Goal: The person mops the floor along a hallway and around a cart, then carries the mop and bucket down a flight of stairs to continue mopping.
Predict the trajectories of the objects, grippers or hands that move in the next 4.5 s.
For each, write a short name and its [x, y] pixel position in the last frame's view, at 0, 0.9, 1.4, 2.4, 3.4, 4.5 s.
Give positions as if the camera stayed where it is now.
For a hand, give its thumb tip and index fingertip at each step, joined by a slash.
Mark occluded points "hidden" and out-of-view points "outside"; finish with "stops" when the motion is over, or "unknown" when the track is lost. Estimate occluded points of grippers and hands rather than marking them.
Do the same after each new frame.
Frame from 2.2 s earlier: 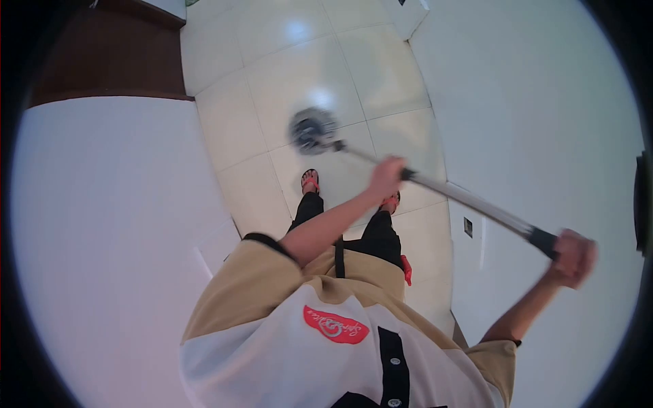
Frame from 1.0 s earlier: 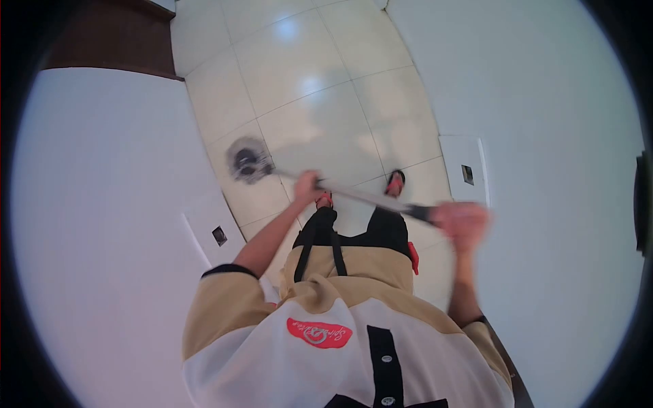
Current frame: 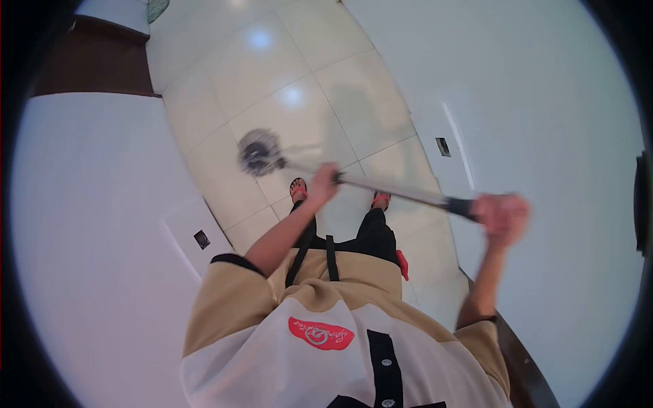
spin mop with metal handle and round gray head: [341, 177] [428, 172] [343, 234] [339, 297] [348, 323] [365, 352]
left hand: [336, 180]/[336, 169] [427, 170]/[425, 164] [334, 224]/[334, 219] [329, 272]/[326, 266] [330, 298]/[329, 294] [349, 325]/[349, 323]
right hand: [507, 211]/[501, 210] [613, 258]/[601, 282] [465, 265]/[461, 268] [418, 333]/[414, 334] [415, 354]/[413, 355] [428, 380]/[425, 379]

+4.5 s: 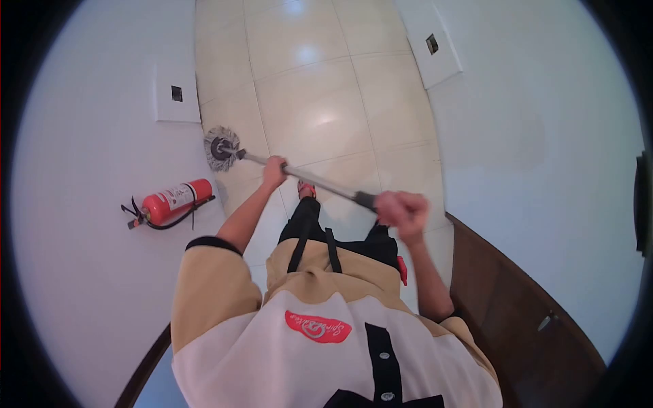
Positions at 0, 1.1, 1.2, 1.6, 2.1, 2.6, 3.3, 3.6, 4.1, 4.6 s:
spin mop with metal handle and round gray head: [289, 169] [347, 206] [422, 220] [492, 219] [307, 227] [513, 266] [322, 291] [481, 313] [389, 315] [460, 322]
left hand: [286, 173]/[286, 168] [330, 197]/[330, 194] [404, 211]/[405, 208] [483, 215]/[485, 209] [295, 220]/[292, 211] [498, 252]/[500, 247] [313, 265]/[311, 260] [473, 292]/[476, 286] [379, 291]/[379, 287] [447, 304]/[448, 299]
right hand: [397, 208]/[390, 214] [468, 256]/[460, 259] [530, 285]/[534, 283] [583, 335]/[570, 344] [393, 268]/[391, 274] [557, 357]/[553, 354] [397, 337]/[394, 337] [521, 381]/[517, 383] [479, 359]/[475, 360] [511, 374]/[511, 372]

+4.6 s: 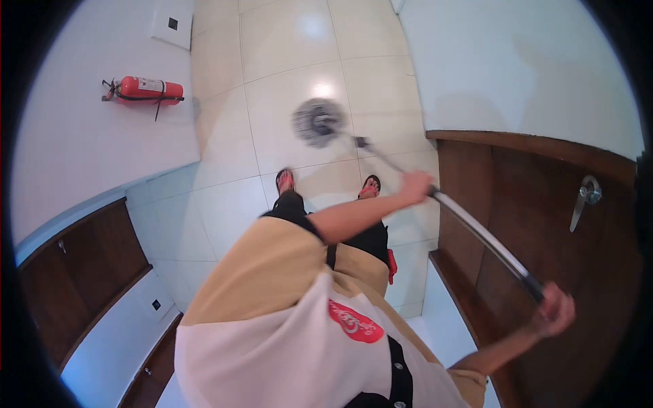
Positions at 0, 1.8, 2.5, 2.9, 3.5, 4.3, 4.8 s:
spin mop with metal handle and round gray head: [434, 192] [235, 249] [154, 258] [131, 246] [111, 246] [88, 273] [81, 251]
left hand: [416, 190]/[418, 183] [259, 234]/[255, 230] [179, 251]/[169, 242] [149, 238]/[145, 234] [122, 239]/[119, 236] [97, 260]/[98, 263] [91, 239]/[91, 239]
right hand: [555, 296]/[552, 294] [302, 353]/[312, 351] [162, 297]/[160, 283] [125, 284]/[128, 269] [97, 269]/[99, 257] [56, 267]/[59, 268] [50, 264]/[53, 264]

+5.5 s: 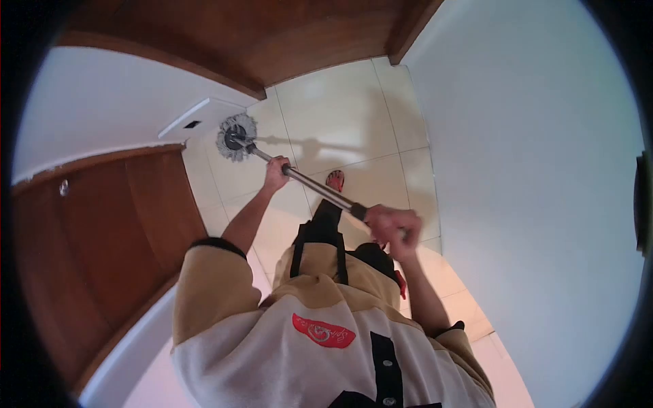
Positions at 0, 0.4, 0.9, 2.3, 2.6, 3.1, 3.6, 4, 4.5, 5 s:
spin mop with metal handle and round gray head: [288, 170] [473, 238] [288, 236] [244, 271] [299, 278] [399, 321] [189, 285] [239, 317] [445, 331] [253, 298]
left hand: [297, 173]/[291, 167] [462, 224]/[465, 217] [308, 219]/[307, 216] [264, 248]/[259, 241] [311, 256]/[308, 250] [409, 298]/[412, 295] [215, 251]/[210, 248] [251, 278]/[247, 274] [449, 309]/[450, 302] [261, 276]/[253, 259]
right hand: [398, 228]/[391, 232] [549, 351]/[537, 353] [426, 373]/[414, 369] [323, 349]/[324, 348] [382, 366]/[379, 362] outside [213, 363]/[222, 364] [272, 385]/[275, 381] outside [311, 357]/[309, 357]

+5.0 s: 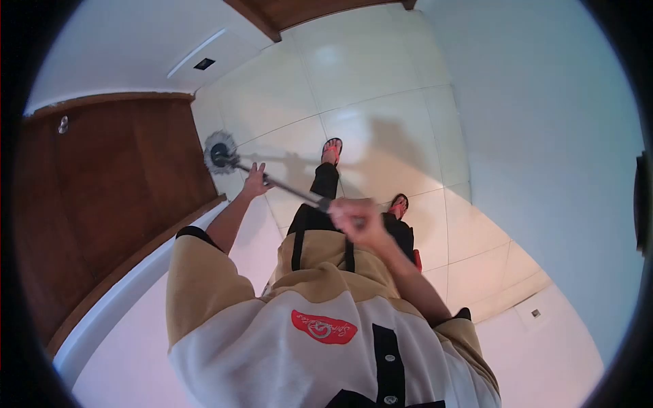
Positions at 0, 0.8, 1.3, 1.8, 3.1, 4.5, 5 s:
spin mop with metal handle and round gray head: [268, 180] [475, 249] [341, 267] [477, 312] [390, 339] [410, 397] [426, 363]
left hand: [277, 184]/[269, 163] [474, 241]/[472, 236] [330, 244]/[328, 237] [472, 290]/[474, 287] [380, 311]/[380, 309] [402, 387]/[404, 388] [416, 343]/[422, 345]
right hand: [349, 217]/[346, 218] [561, 348]/[549, 355] [411, 331]/[409, 330] [496, 391]/[486, 395] [442, 380]/[437, 382] outside [411, 407]/[409, 406]

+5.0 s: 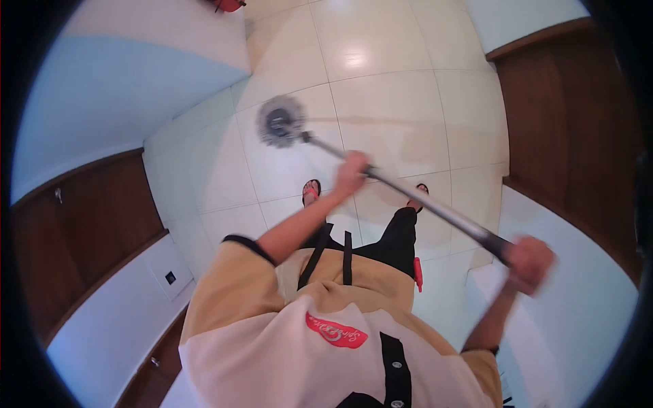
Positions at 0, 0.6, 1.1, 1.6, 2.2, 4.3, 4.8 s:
spin mop with metal handle and round gray head: [371, 171] [522, 208] [551, 201] [273, 204] [551, 263] [403, 288] [440, 285]
left hand: [362, 175]/[366, 163] [496, 205]/[504, 198] [539, 201]/[542, 192] [270, 202]/[256, 182] [539, 255]/[541, 251] [389, 263]/[389, 261] [426, 267]/[425, 265]
right hand: [528, 261]/[524, 262] [587, 311]/[577, 317] [613, 308]/[603, 320] [329, 248]/[340, 250] [583, 357]/[574, 364] [490, 337]/[491, 333] [514, 318]/[513, 318]

